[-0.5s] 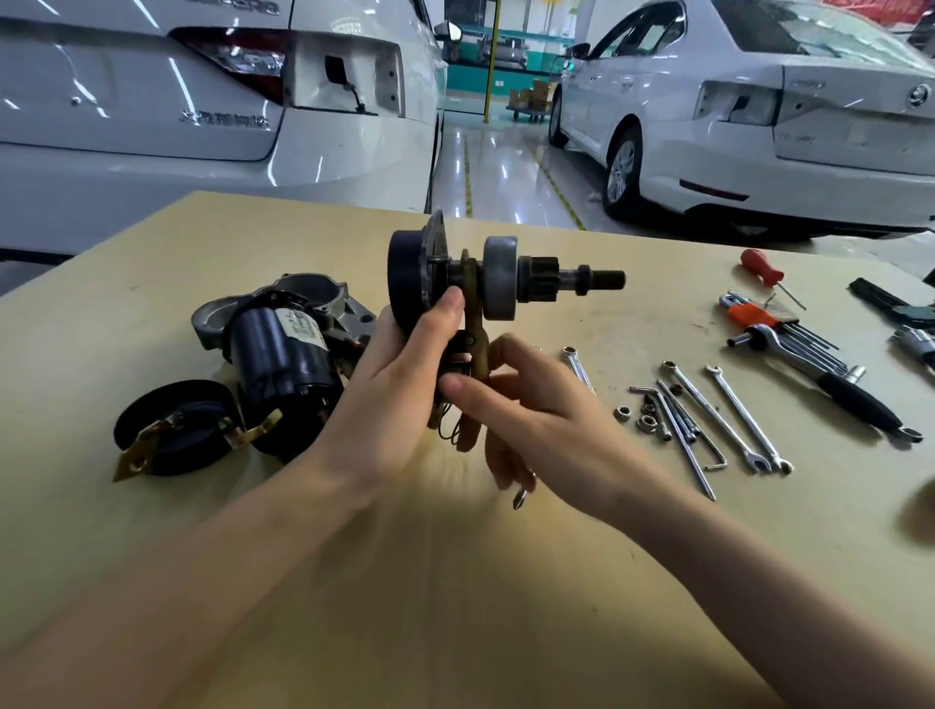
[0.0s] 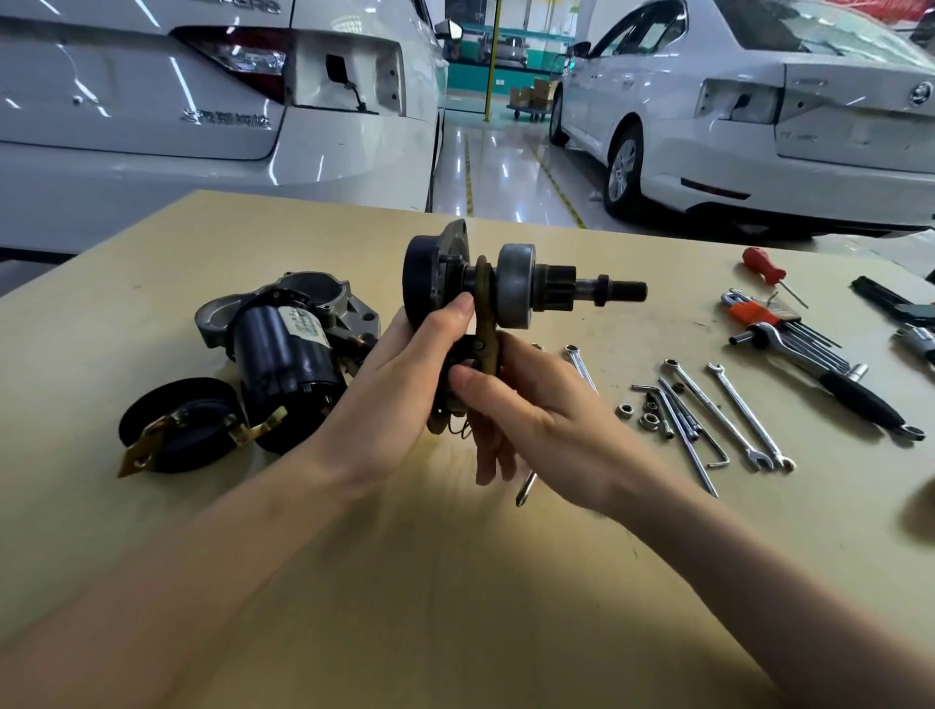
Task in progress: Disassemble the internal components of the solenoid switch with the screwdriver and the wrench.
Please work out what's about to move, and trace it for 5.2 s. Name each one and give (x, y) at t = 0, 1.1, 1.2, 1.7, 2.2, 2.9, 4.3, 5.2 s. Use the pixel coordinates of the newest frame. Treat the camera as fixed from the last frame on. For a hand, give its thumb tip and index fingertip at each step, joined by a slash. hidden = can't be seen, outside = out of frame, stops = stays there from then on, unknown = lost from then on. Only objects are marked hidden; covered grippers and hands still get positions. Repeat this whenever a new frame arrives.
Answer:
starter drive gear assembly with black plate: (485, 287) (495, 298) (494, 295) (471, 300) (463, 293) (454, 291) (480, 279) (410, 265)
tan shift fork with metal plunger: (484, 358) (524, 374) (528, 373) (482, 382) (474, 380) (468, 371) (531, 348) (571, 346)
small metal pivot pin: hidden (521, 350) (525, 347) (498, 351) (478, 351) (619, 336) hidden hidden
left hand: (470, 298)/(497, 327) (472, 289)/(516, 304) (466, 290)/(511, 305) (459, 332)/(459, 302) (449, 302)/(443, 296) (443, 297)/(437, 293) (441, 283)/(485, 292) (357, 231)/(422, 272)
right hand: (459, 355)/(463, 391) (549, 318)/(511, 365) (548, 349)/(526, 368) (515, 361)/(502, 351) (496, 349)/(489, 342) (624, 322)/(626, 334) (522, 310)/(518, 354) (549, 319)/(545, 363)

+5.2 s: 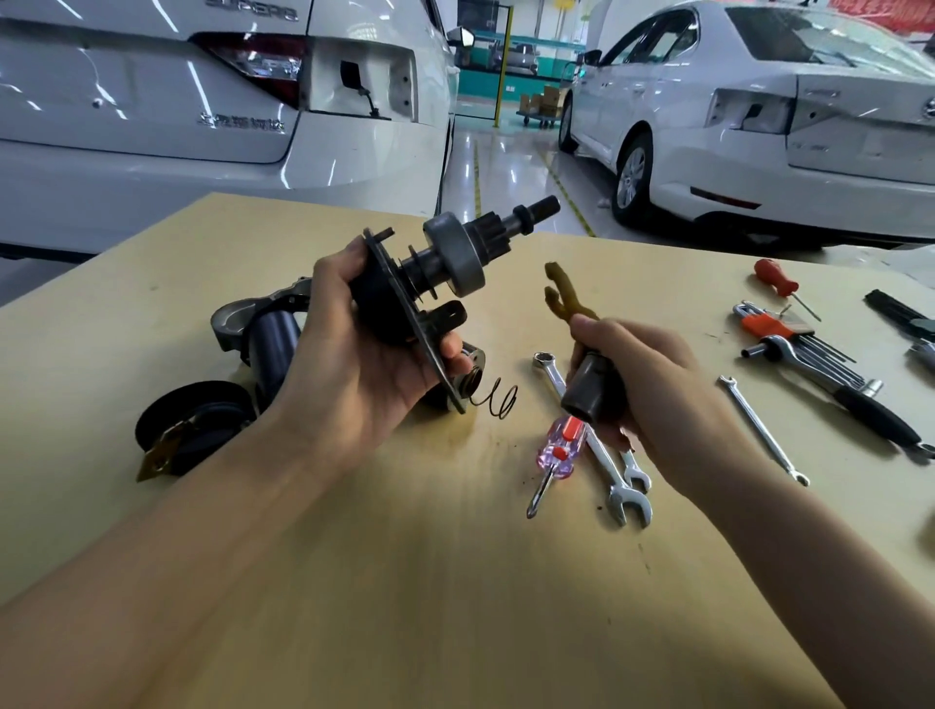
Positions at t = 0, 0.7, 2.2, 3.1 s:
starter drive gear assembly with black plate: (427, 272) (443, 296) (568, 299) (497, 341)
tan shift fork with metal plunger: (584, 355) (461, 465) (463, 485) (399, 514)
left hand: (375, 237)/(439, 280) (400, 261)/(447, 299) (524, 406)/(509, 338) (513, 398)/(487, 299)
right hand: (563, 328)/(558, 372) (450, 447)/(462, 438) (575, 241)/(574, 293) (504, 301)/(516, 329)

